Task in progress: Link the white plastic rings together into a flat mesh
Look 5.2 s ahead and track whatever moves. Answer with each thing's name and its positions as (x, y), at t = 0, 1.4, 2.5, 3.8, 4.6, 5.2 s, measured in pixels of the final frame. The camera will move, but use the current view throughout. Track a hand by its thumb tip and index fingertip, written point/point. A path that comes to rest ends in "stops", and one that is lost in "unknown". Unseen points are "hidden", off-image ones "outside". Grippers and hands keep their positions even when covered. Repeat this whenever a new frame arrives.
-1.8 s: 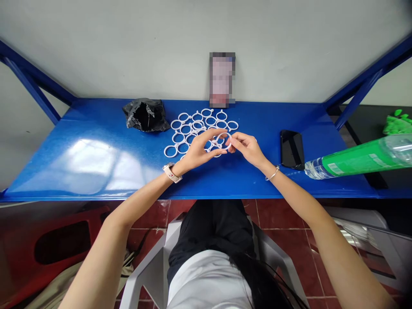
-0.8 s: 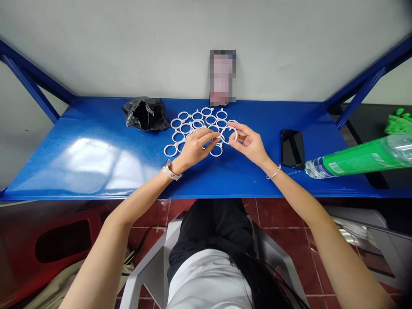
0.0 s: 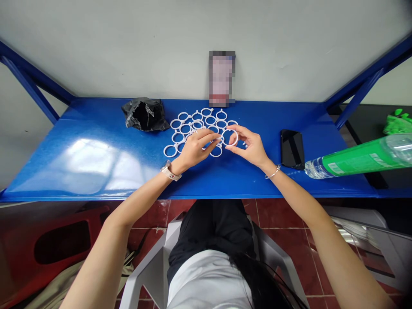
white plastic ring: (230, 137) (228, 149) stops
white plastic ring: hidden hidden (237, 139) (222, 140) stops
left hand: (219, 141)/(221, 138) (223, 150)/(220, 151) (223, 149)/(220, 146) (224, 146)/(222, 132) (224, 146)/(224, 127) (223, 148)/(225, 133)
right hand: (224, 147)/(224, 128) (225, 146)/(222, 138) (243, 141)/(242, 142) (227, 141)/(224, 133) (228, 139)/(225, 135) (225, 145)/(221, 140)

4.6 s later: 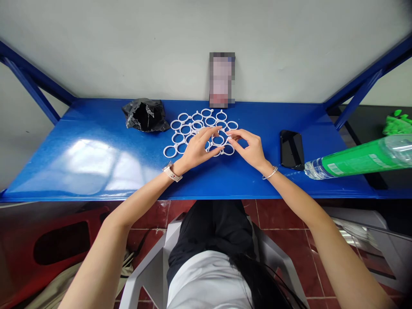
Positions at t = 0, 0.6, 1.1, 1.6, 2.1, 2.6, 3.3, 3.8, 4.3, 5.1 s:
left hand: (224, 147)/(223, 128) (223, 149)/(225, 133) (225, 151)/(225, 136) (225, 151)/(225, 136) (226, 152)/(224, 138) (227, 152)/(225, 139) (227, 153)/(224, 140) (227, 152)/(225, 140) (225, 152)/(226, 137) (227, 153)/(229, 138)
right hand: (228, 139)/(224, 135) (225, 146)/(221, 141) (225, 145)/(220, 144) (227, 144)/(225, 143) (228, 143)/(228, 144) (227, 145)/(229, 145) (227, 145)/(228, 146) (227, 145)/(229, 146) (227, 145)/(227, 145) (225, 147)/(225, 145)

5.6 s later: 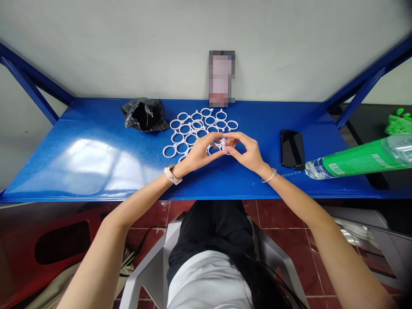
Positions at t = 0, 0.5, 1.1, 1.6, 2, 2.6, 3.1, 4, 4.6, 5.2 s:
white plastic ring: (223, 144) (223, 142) (230, 141) (231, 140) (231, 141) (232, 142) (232, 143) (231, 142) (227, 143) (222, 149)
left hand: (228, 152)/(228, 138) (227, 150)/(229, 136) (224, 145)/(225, 137) (222, 144)/(223, 137) (222, 144)/(222, 140) (221, 144)/(222, 143) (221, 146)/(222, 144) (222, 146)/(221, 145) (225, 148)/(223, 145) (225, 147)/(224, 148)
right hand: (225, 147)/(222, 138) (226, 139)/(222, 138) (234, 132)/(233, 140) (234, 133)/(235, 141) (235, 132)/(234, 141) (222, 154)/(221, 133) (222, 153)/(222, 137) (222, 150)/(221, 137) (223, 149)/(219, 143) (223, 149)/(224, 149)

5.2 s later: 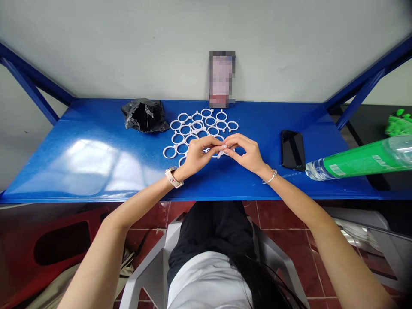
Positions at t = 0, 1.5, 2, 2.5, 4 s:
white plastic ring: (223, 150) (221, 141) (220, 141) (237, 139) hidden
left hand: (226, 148)/(224, 148) (228, 152)/(226, 133) (229, 151)/(226, 133) (211, 134)/(214, 127) (215, 137)/(216, 125)
right hand: (224, 150)/(224, 149) (230, 143)/(230, 142) (230, 142)/(227, 141) (245, 139)/(244, 139) (219, 144)/(217, 127)

